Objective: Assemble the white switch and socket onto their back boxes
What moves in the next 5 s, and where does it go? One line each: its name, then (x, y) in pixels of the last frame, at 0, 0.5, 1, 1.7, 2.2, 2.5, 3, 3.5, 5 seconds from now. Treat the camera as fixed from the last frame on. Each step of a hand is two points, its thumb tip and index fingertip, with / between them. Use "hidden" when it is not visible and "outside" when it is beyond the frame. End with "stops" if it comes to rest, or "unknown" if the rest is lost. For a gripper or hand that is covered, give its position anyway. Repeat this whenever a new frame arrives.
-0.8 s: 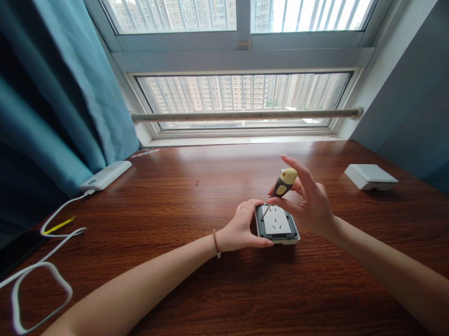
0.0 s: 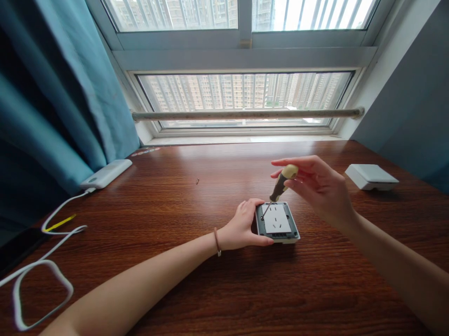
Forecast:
right hand: (287, 183)/(286, 164) (283, 175)/(262, 165) (285, 176)/(271, 162) (286, 179)/(270, 160) (275, 182)/(275, 168) (290, 172)/(272, 164) (278, 182)/(280, 170) (280, 179)/(281, 167) (286, 172)/(270, 160)

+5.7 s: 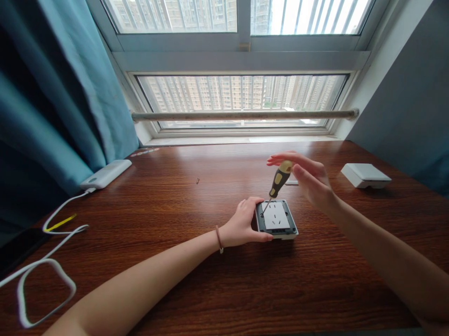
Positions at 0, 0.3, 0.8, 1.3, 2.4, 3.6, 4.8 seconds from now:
right hand: (290, 167)/(275, 160) (289, 170)/(276, 164) (280, 184)/(275, 168) (288, 178)/(276, 167) (279, 180)/(282, 169) (276, 179)/(274, 161) (272, 181)/(292, 171)

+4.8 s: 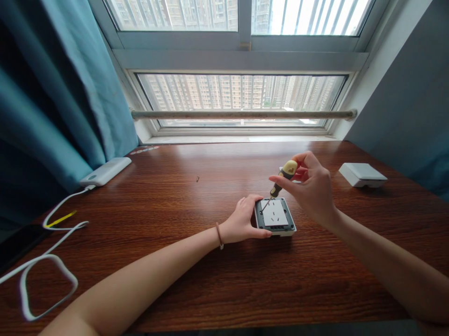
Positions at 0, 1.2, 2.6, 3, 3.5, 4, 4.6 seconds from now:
yellow and gray screwdriver: (281, 182) (213, 165) (234, 181) (245, 162) (269, 171) (268, 171) (274, 179)
small metal screw: (198, 179) hidden (271, 182) (280, 195) (289, 207) (288, 208) hidden
left hand: (272, 237)/(268, 199) (219, 175)/(216, 174) (246, 189)/(246, 182) (259, 170)/(259, 165) (282, 182)/(280, 178) (281, 183)/(280, 179) (289, 194)/(283, 189)
right hand: (271, 178)/(291, 169) (269, 172)/(265, 174) (271, 185)/(271, 182) (287, 207)/(284, 205) (286, 211)/(284, 210) (286, 211)/(284, 210) (289, 218)/(282, 203)

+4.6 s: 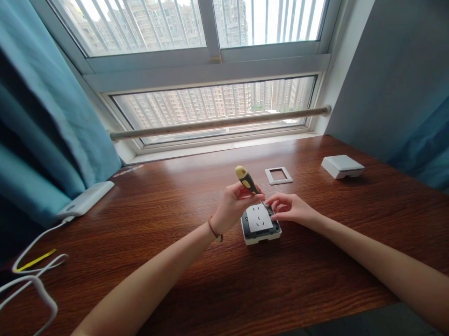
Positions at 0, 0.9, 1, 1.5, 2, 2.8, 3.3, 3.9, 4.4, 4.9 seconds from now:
yellow and gray screwdriver: (250, 186) (258, 180) (261, 181) (254, 183) (261, 188) hidden hidden (223, 234) (228, 159) (247, 184)
left hand: (266, 199)/(261, 194) (274, 190)/(272, 177) (273, 192)/(273, 173) (271, 192)/(262, 175) (267, 192)/(272, 172) unknown
right hand: (273, 221)/(266, 206) (279, 240)/(262, 202) stops

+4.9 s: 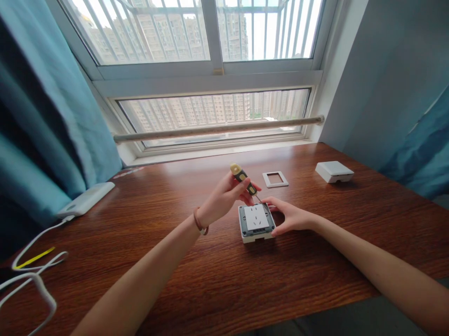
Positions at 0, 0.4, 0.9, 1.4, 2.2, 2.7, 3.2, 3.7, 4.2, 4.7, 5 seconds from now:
yellow and gray screwdriver: (246, 184) (248, 187) (252, 184) (255, 181) (251, 184) (254, 184) (257, 184) (258, 183) (254, 184) (262, 185) (258, 189)
left hand: (252, 179)/(249, 183) (257, 185)/(253, 187) (260, 191)/(256, 187) (268, 190)/(259, 184) (266, 191)/(258, 191) (262, 191)/(263, 177) (268, 192)/(261, 184) (264, 191)/(265, 183) (267, 192)/(265, 180) (270, 197)/(269, 189) (272, 198)/(262, 192)

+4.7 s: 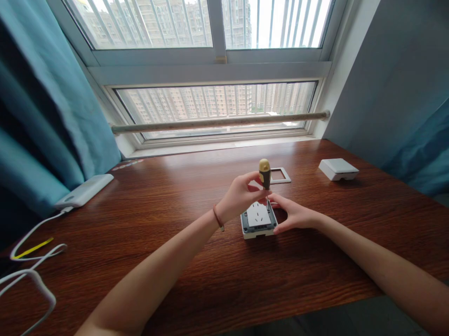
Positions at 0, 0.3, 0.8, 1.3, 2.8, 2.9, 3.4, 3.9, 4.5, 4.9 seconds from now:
left hand: (274, 193)/(273, 185) (276, 194)/(265, 188) (271, 189)/(271, 177) (277, 192)/(268, 190) (276, 194)/(269, 184) (276, 194)/(267, 186) (270, 191)/(270, 175) (278, 187)/(270, 179) (275, 187)/(277, 178) (276, 190)/(269, 184)

